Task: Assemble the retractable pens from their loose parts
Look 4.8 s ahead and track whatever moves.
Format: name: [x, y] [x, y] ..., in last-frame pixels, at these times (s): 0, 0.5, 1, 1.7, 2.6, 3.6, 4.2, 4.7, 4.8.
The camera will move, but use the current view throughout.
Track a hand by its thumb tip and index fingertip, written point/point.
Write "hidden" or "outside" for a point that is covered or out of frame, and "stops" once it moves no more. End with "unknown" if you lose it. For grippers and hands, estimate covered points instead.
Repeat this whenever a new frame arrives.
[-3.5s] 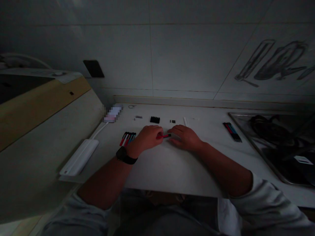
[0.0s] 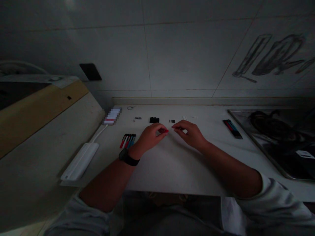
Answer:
red pen barrel: [164, 131] [167, 133] [159, 126] [178, 126] [176, 150] [178, 153] stops
black pen grip section: hidden hidden hidden hidden hidden hidden [162, 121] [169, 113] [172, 113]
silver pen tip: [134, 121] [134, 121] [134, 121] hidden hidden hidden [149, 115] [153, 117] [154, 118]
left hand: [167, 134]/[166, 132] [168, 136]/[168, 135] [162, 128]/[162, 126] [145, 114]/[144, 110] [135, 123]/[136, 121] [156, 124]/[155, 124] [150, 117]/[146, 115] [152, 118]/[150, 116] [153, 119]/[152, 117]
right hand: [175, 130]/[172, 129] [172, 134]/[170, 134] [173, 132]/[170, 128] [176, 130]/[174, 128] [175, 151]/[177, 148] [165, 123]/[161, 119] [165, 122]/[160, 119] [169, 116]/[167, 113] [171, 116]/[169, 114]

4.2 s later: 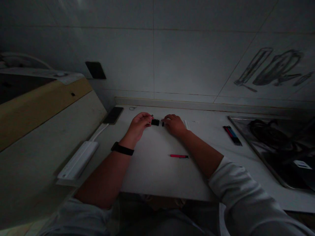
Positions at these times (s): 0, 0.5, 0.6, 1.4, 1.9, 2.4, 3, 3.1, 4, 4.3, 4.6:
black pen grip section: [163, 123] [172, 116] [174, 117] [172, 130] [170, 131] stops
silver pen tip: [152, 117] [155, 119] [156, 120] [165, 129] [165, 130] stops
left hand: [153, 119]/[149, 117] [155, 120]/[153, 118] [156, 121]/[154, 119] [164, 130]/[162, 128] [166, 132]/[164, 131] stops
right hand: [167, 124]/[161, 121] [171, 119]/[170, 116] [174, 120]/[172, 117] [175, 131]/[172, 128] [174, 132]/[172, 130] [173, 133]/[172, 131] [172, 133]/[172, 133] stops

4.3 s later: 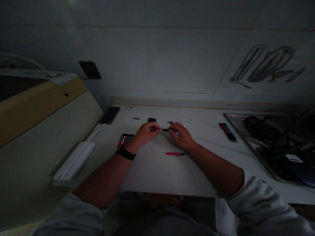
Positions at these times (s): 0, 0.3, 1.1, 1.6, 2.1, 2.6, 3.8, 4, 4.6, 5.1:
right hand: [169, 132]/[169, 131] [169, 132]/[169, 131] [170, 132]/[168, 126] [175, 127]/[173, 123] [178, 126]/[173, 123] [179, 125]/[177, 124] [170, 128]/[172, 129] [170, 129]/[171, 130] [188, 120]/[186, 119] [190, 127]/[187, 127]

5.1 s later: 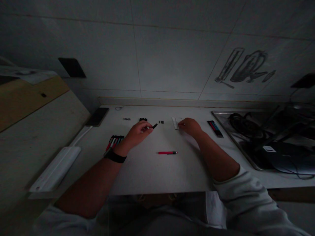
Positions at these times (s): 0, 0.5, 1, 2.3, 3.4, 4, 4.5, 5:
red pen barrel: [168, 153] [168, 153] [168, 153] [168, 153] [168, 153] [165, 137] [171, 122] [171, 123]
black pen grip section: [155, 126] [155, 126] [155, 128] [157, 132] [150, 122] [150, 123] [151, 124] [153, 127]
white ink refill: [177, 124] [179, 128] [172, 131] [164, 132] [156, 120] [157, 121] [158, 123] hidden
left hand: [152, 129]/[152, 129] [152, 130]/[152, 130] [152, 131]/[152, 130] [154, 134]/[154, 133] [147, 125]/[147, 123] stops
right hand: [181, 126]/[178, 125] [184, 128]/[181, 129] [175, 132]/[173, 133] [163, 133]/[159, 127] [167, 126]/[168, 128] [164, 140]/[163, 140] [170, 124]/[168, 123] [169, 124]/[167, 124]

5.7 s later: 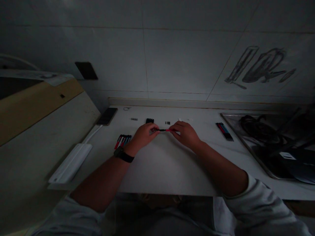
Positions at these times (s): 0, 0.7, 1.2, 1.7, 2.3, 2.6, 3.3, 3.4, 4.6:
black pen grip section: [162, 130] [163, 132] [163, 130] [163, 131] [163, 132] [163, 132] [162, 133] [162, 132] [173, 137]
right hand: [171, 131]/[169, 130] [170, 132]/[168, 131] [170, 131]/[168, 131] [170, 131]/[168, 130] [169, 133]/[167, 132] [169, 133]/[166, 132] [168, 134]/[166, 133] [168, 134]/[166, 133] [177, 121]/[177, 116]

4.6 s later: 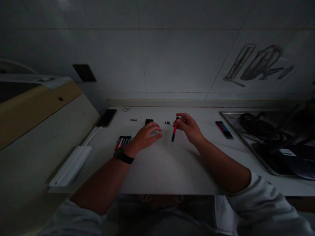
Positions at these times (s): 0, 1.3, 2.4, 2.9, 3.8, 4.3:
red pen barrel: [176, 127] [186, 120] [219, 124] [216, 126] stops
black pen grip section: [173, 137] [185, 131] hidden hidden hidden hidden
silver pen tip: [172, 143] [183, 136] hidden hidden hidden hidden
right hand: [177, 120]/[177, 116] [188, 112]/[189, 110] [216, 116]/[218, 115] [212, 121]/[217, 118] [215, 124]/[215, 121] [216, 125]/[214, 122]

